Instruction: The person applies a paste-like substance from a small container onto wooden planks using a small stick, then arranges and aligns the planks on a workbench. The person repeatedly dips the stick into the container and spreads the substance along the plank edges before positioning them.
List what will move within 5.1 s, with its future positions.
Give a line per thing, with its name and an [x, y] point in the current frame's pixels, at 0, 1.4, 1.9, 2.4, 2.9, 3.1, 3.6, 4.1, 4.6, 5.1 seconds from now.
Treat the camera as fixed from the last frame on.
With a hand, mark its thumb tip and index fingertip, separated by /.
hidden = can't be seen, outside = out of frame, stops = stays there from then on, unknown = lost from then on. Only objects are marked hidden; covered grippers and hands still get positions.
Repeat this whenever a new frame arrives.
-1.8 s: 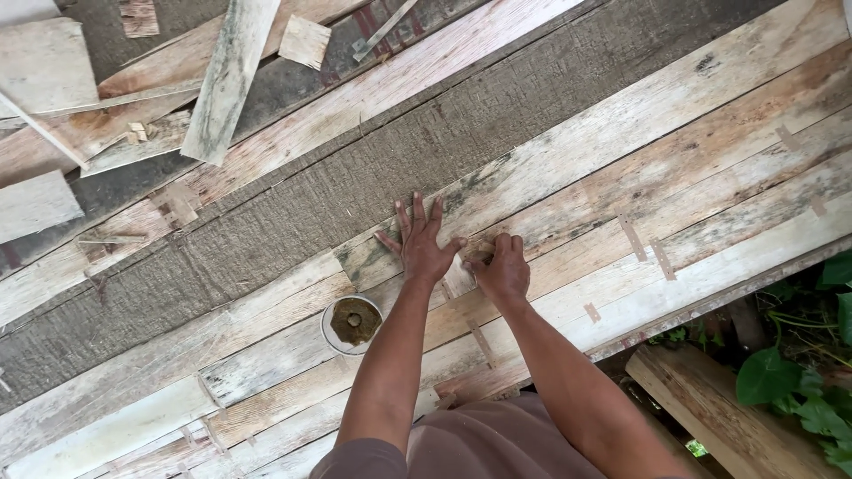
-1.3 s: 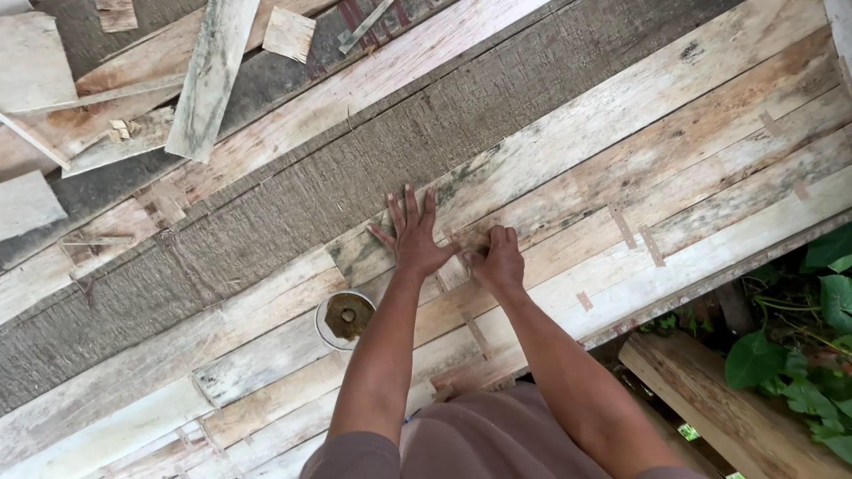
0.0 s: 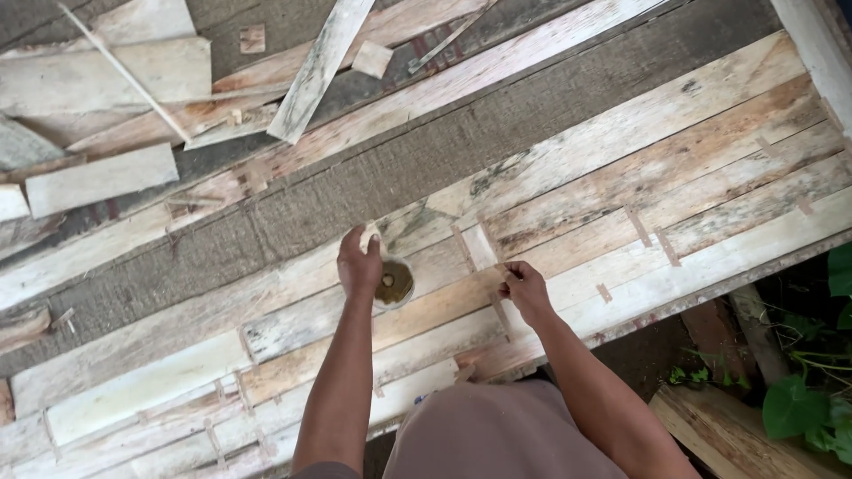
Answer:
small plastic container with brown paste: [391, 282] [546, 259] [584, 248] [612, 247] stops
short strip of brown paper tape: [505, 270] [606, 249] [647, 251] [615, 256] [622, 250] [621, 244] [609, 232] [610, 234] [612, 235] [598, 234]
left hand: [372, 235]/[361, 225] [538, 282]/[522, 273] [576, 268]/[563, 259] [626, 275]/[603, 251] [589, 263]/[586, 253] [609, 254]/[589, 230] [597, 237]/[585, 225] [614, 234]/[592, 219] [598, 237]/[581, 233] [592, 239]/[576, 236]
right hand: [504, 272]/[502, 268] [611, 262]/[611, 255] [648, 257]/[649, 253] [633, 253]/[625, 248] [633, 255]/[636, 248] [634, 244]/[641, 233] [626, 232]/[635, 218] [621, 235]/[630, 221] [631, 233]/[636, 223] [613, 234]/[618, 231]

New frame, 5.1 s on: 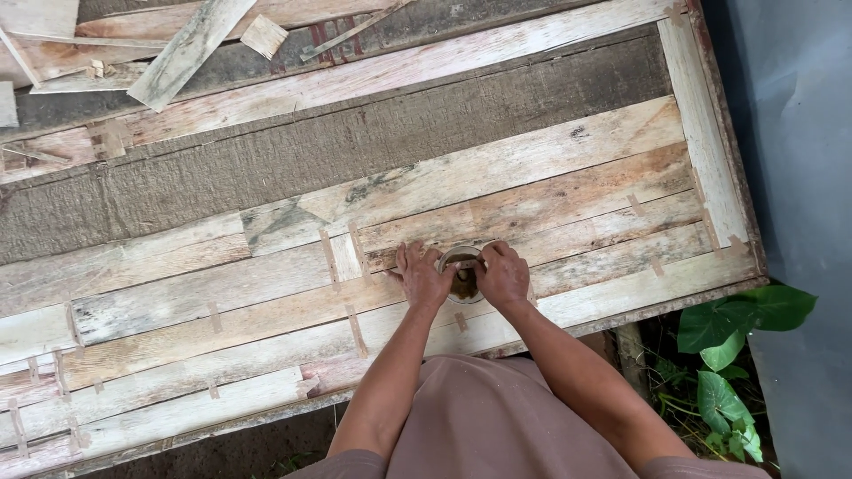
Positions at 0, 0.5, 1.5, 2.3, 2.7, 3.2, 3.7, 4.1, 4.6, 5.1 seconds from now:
short strip of brown paper tape: [462, 262] [481, 251] [530, 205] [533, 204] [536, 198] [534, 190] [532, 182] [531, 175] stops
left hand: [454, 267]/[442, 261] [458, 263]/[443, 256] [510, 214]/[535, 186] [510, 213]/[533, 190] [511, 207]/[536, 187] [513, 202]/[532, 183] [534, 180]/[527, 148] [534, 181]/[527, 149] [531, 180]/[527, 147] [432, 244]/[416, 240]
right hand: [476, 264]/[482, 262] [489, 253]/[496, 251] [537, 202]/[534, 208] [537, 203]/[534, 209] [538, 201]/[544, 211] [540, 203]/[548, 207] [543, 195]/[546, 204] [537, 199]/[545, 208] [536, 204]/[544, 208] [515, 236]/[515, 234]

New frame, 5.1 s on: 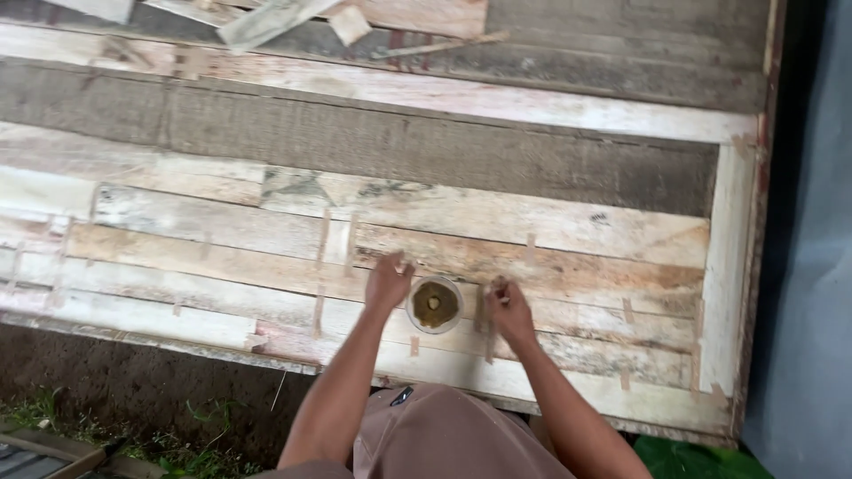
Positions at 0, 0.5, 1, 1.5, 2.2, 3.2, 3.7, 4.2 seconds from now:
small plastic container with brown paste: [434, 305] [386, 306] [229, 336] [124, 310] outside outside outside outside
left hand: [413, 265]/[403, 256] [365, 311]/[370, 291] [200, 349]/[210, 326] [106, 320]/[117, 303] outside outside outside outside
right hand: [492, 291]/[494, 289] [415, 305]/[420, 293] [271, 317]/[281, 309] [156, 293]/[167, 288] [20, 256]/[43, 249] outside outside outside

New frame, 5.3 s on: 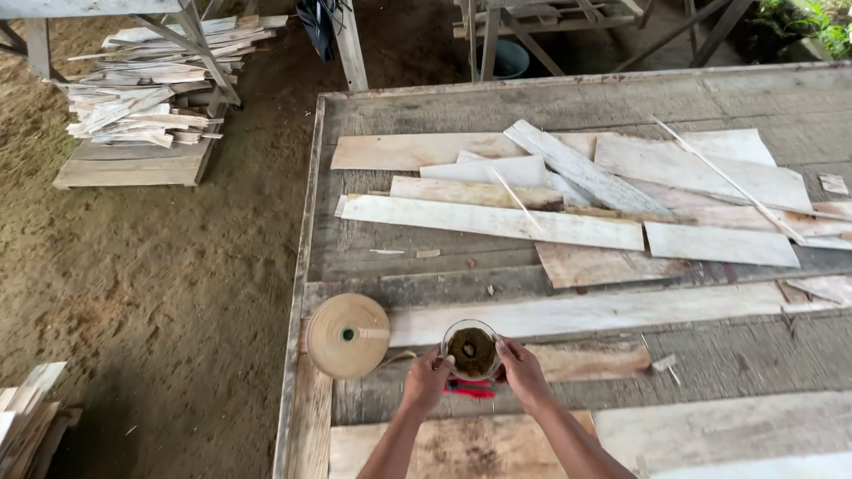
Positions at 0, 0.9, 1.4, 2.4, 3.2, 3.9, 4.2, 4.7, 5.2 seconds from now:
small plastic container with brown paste: [470, 350] [465, 280] stops
red utility knife: [469, 390] [469, 390] [471, 390] [486, 287] [405, 348] [397, 289] stops
roll of brown paper tape: [347, 335] [347, 335] [347, 335] [347, 335] [347, 335] [349, 334] [350, 333] [345, 321] [348, 293]
short brown-streaked veneer piece: [580, 361] [580, 361] [577, 362] [586, 272] stops
left hand: [452, 357]/[444, 343] [450, 397]/[450, 363] [436, 399]/[446, 380] [459, 301]/[461, 285] [394, 355]/[392, 338] [370, 379]/[353, 342] [352, 355]/[319, 343] [324, 338]/[303, 326] [313, 305]/[307, 281]
right hand: [498, 342]/[497, 336] [522, 344]/[520, 321] [524, 383]/[520, 358] [545, 293]/[528, 280] [412, 357]/[412, 346] [392, 323]/[395, 311] [382, 338]/[393, 328] [381, 324]/[390, 323] [367, 318]/[380, 316]

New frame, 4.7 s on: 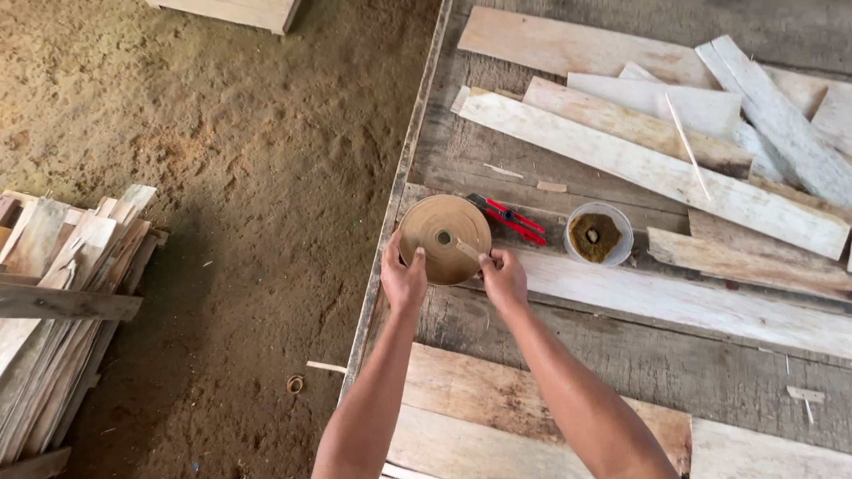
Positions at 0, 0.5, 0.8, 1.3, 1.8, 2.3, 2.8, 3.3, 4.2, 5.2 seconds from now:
roll of brown paper tape: [443, 238] [452, 208] stops
small narrow veneer scrap: [805, 394] [805, 394] [805, 394] [805, 394] [805, 394] [806, 389] [824, 379] hidden hidden hidden
left hand: [422, 253]/[401, 232] [412, 211]/[411, 181] [414, 243]/[409, 220] [553, 445]/[551, 379] [643, 469]/[618, 405] outside/[792, 424] outside outside outside outside
right hand: [485, 255]/[491, 254] [473, 244]/[483, 245] [471, 274]/[479, 263] [640, 451]/[677, 415] outside/[733, 448] [822, 410]/[829, 388] [832, 397]/[840, 401] outside outside outside

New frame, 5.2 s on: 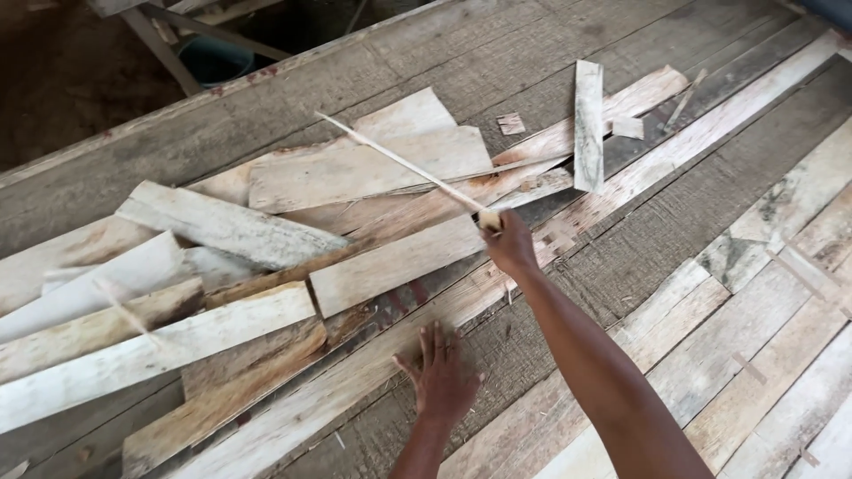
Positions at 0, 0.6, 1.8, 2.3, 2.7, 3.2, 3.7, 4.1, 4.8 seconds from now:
small square veneer offcut: [489, 220] [464, 207] stops
left hand: [478, 367]/[449, 322] [483, 378]/[456, 330] [476, 406]/[455, 358] [467, 418]/[451, 370] [453, 433]/[443, 388] outside outside outside outside/[199, 448]
right hand: [483, 234]/[491, 221] [505, 299]/[508, 302] [510, 351]/[499, 337] [491, 274]/[481, 268] [442, 348]/[439, 314] outside/[447, 441] outside/[405, 475] outside [326, 384]/[318, 347]

